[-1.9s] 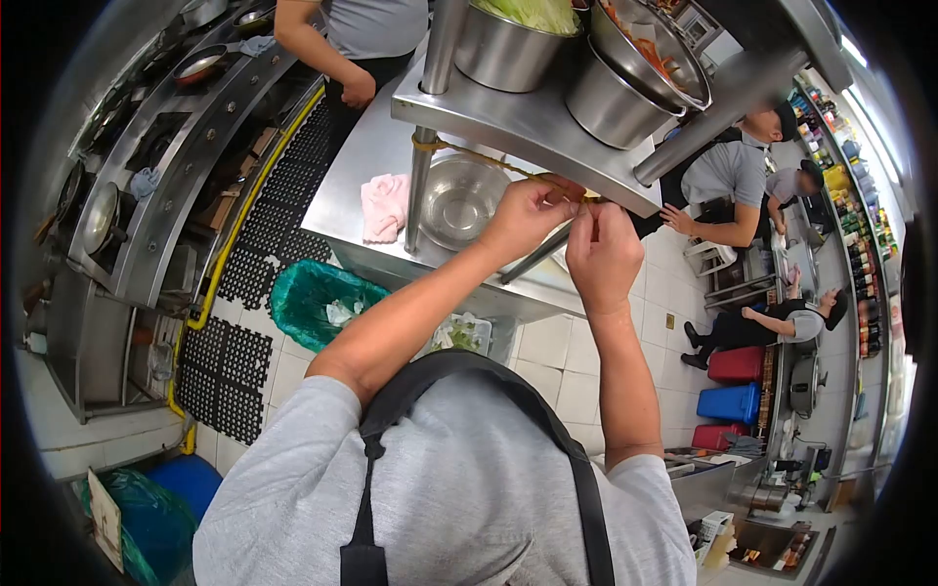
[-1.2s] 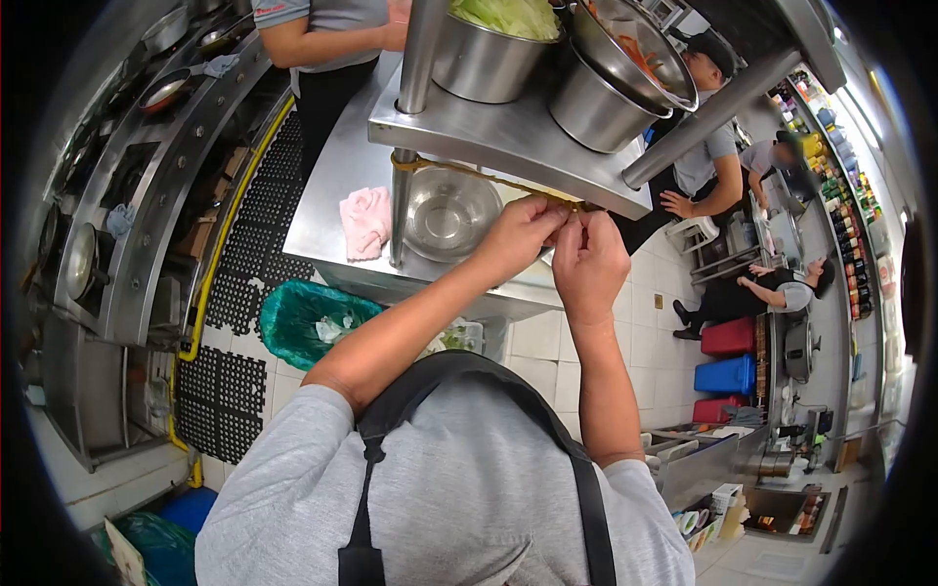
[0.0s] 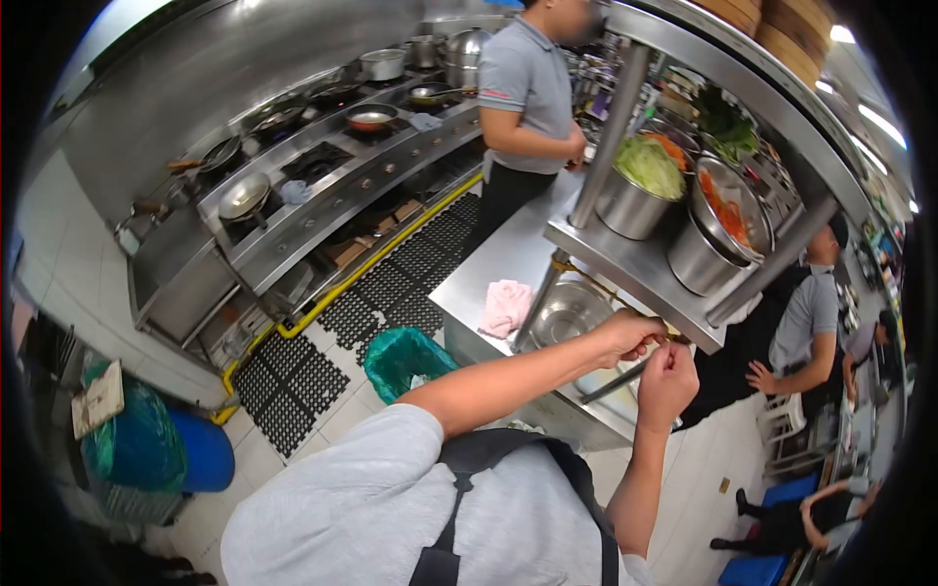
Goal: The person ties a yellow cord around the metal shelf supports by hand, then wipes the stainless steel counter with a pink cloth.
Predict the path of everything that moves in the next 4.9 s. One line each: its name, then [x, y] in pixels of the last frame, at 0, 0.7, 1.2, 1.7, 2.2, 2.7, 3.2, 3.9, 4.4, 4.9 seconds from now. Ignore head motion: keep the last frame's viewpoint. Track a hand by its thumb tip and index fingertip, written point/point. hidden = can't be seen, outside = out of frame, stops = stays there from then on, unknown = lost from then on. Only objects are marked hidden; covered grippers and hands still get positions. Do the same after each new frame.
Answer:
left hand: [664, 331]/[658, 338] [670, 335]/[665, 346] [664, 342]/[657, 356] [660, 337]/[657, 355] [663, 340]/[653, 347] [652, 349]/[647, 359] [656, 335]/[653, 360] [671, 348]/[659, 350] [666, 346]/[656, 350] [658, 344]/[652, 356]
right hand: [668, 347]/[664, 353] [665, 350]/[658, 353] [682, 345]/[676, 335] [670, 322]/[671, 321] [672, 323]/[671, 325] [669, 324]/[668, 320] [678, 335]/[670, 325] [677, 330]/[665, 322] [677, 328]/[662, 330] [673, 335]/[661, 329]

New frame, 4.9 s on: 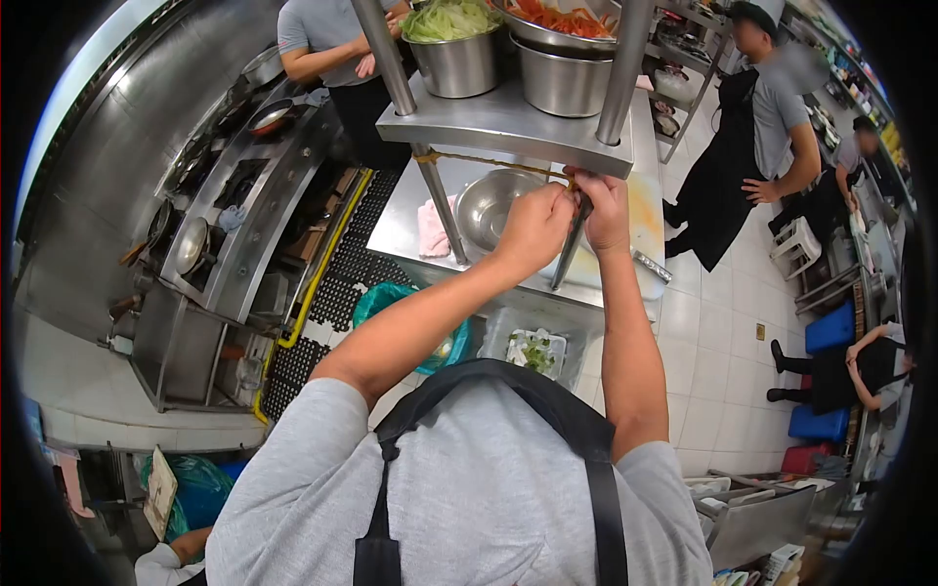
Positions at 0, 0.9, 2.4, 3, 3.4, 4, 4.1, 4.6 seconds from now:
yellow cord: [498, 163] [493, 165] [520, 170] [527, 171] [528, 174] [514, 167] [511, 166] [524, 169]
left hand: [564, 192]/[568, 209] [568, 191]/[567, 194] [437, 338]/[431, 342] [390, 361]/[390, 365] [369, 386]/[369, 387] [357, 392]/[361, 396] [359, 396]/[362, 399] [348, 392]/[348, 391]
right hand: [580, 177]/[566, 176] [571, 189]/[582, 166] [568, 178]/[579, 177] [575, 172]/[580, 185] [584, 183]/[590, 193] stops

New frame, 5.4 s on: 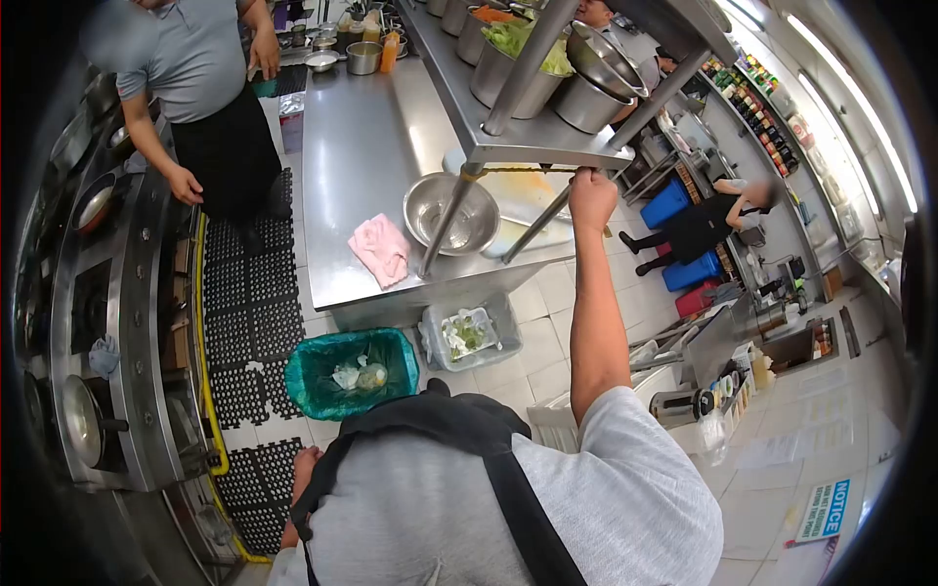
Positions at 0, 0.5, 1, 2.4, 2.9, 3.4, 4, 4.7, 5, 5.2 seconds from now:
left hand: [321, 455]/[320, 456] [322, 464]/[321, 467] [345, 423]/[346, 427] [568, 175]/[566, 179] [570, 173]/[569, 173] [490, 292]/[488, 300] [344, 447]/[346, 451] [345, 440]/[345, 441] [343, 450]/[343, 447] [378, 387]/[386, 383]
right hand: [585, 162]/[576, 180] [588, 171]/[570, 185] [586, 177]/[567, 188] [586, 179]/[584, 190] [586, 182]/[581, 194] [560, 237]/[562, 228] [554, 176]/[558, 186] stops

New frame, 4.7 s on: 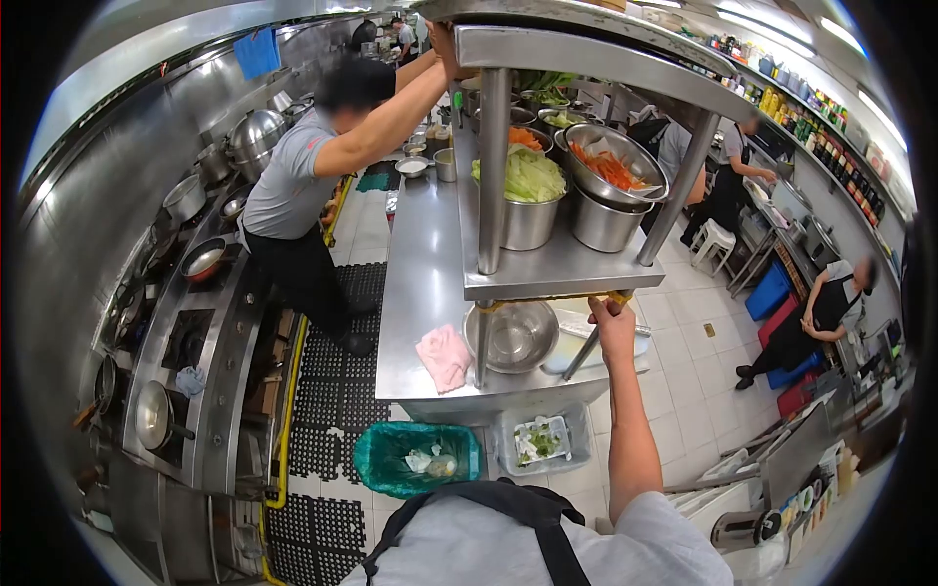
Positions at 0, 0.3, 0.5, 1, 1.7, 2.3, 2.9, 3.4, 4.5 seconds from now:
left hand: [380, 511]/[381, 513] [373, 518]/[376, 516] [401, 476]/[414, 474] [498, 473]/[507, 485] [389, 491]/[404, 495] [468, 457]/[485, 477] [454, 458]/[473, 481] [447, 463]/[463, 482] [372, 521]/[384, 528]

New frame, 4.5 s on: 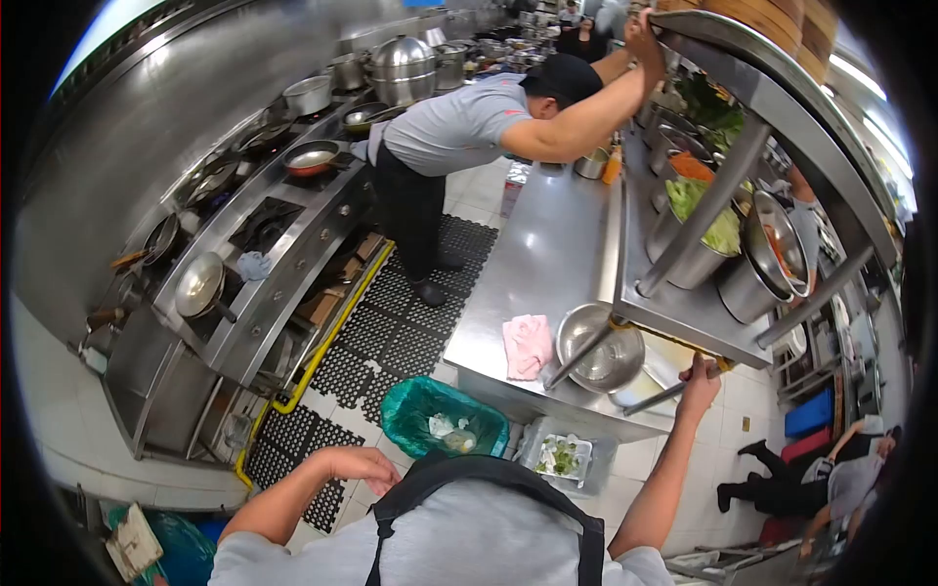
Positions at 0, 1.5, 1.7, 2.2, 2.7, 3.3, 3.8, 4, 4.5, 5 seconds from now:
pink cloth: [528, 346] [528, 346] [528, 346] [536, 361] [422, 445] [503, 445] [629, 450] [694, 446] [642, 423] [645, 423]
left hand: [393, 480]/[399, 490] [391, 464]/[381, 454] [466, 387]/[463, 373] [536, 385]/[539, 374] [440, 435]/[436, 435] [509, 439]/[512, 435] [510, 369]/[510, 367] [511, 342]/[508, 331] [517, 349]/[512, 330] [522, 349]/[514, 330]
right hand: [700, 354]/[694, 370] [702, 351]/[692, 369] [703, 352]/[693, 367] [702, 353]/[696, 362] [700, 352]/[693, 364] [550, 414]/[528, 437] [640, 444]/[635, 439] [705, 437]/[705, 435] [633, 416]/[645, 415] [637, 423]/[649, 417]

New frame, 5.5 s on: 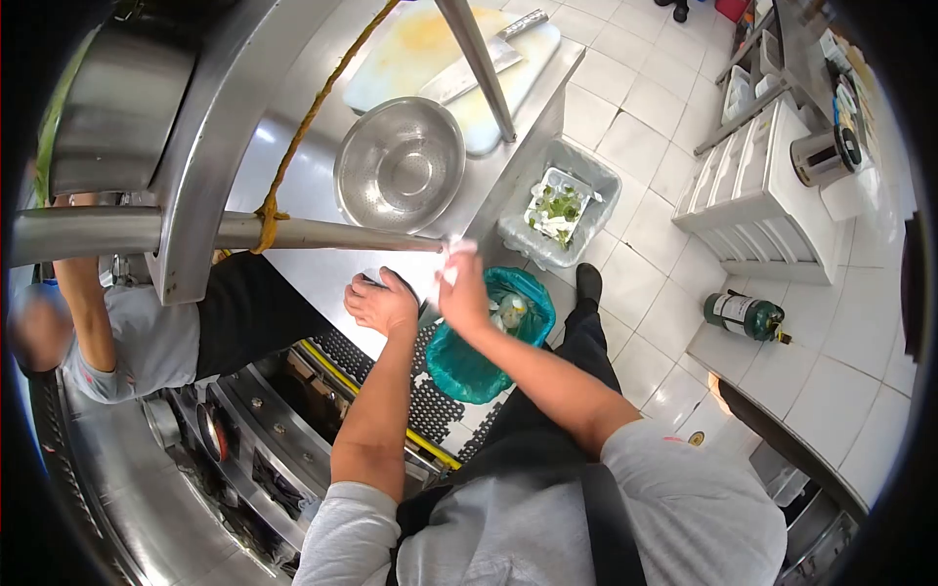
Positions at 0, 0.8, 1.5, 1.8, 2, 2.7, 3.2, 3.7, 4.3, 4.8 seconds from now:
pink cloth: [453, 261] [468, 242] [465, 233] [451, 226] [489, 160] [509, 152] [507, 168] [569, 50] [586, 33] [541, 74]
left hand: [384, 272]/[358, 279] [384, 272]/[360, 278] [368, 286]/[354, 280] stops
right hand: [450, 258]/[461, 247] [472, 215]/[482, 208] [460, 259]/[463, 231] [468, 238]/[453, 223] [491, 175]/[483, 161] [506, 149]/[518, 131] [529, 141]/[539, 136] [562, 63]/[571, 46] [570, 38]/[590, 33] [528, 93]/[533, 75]

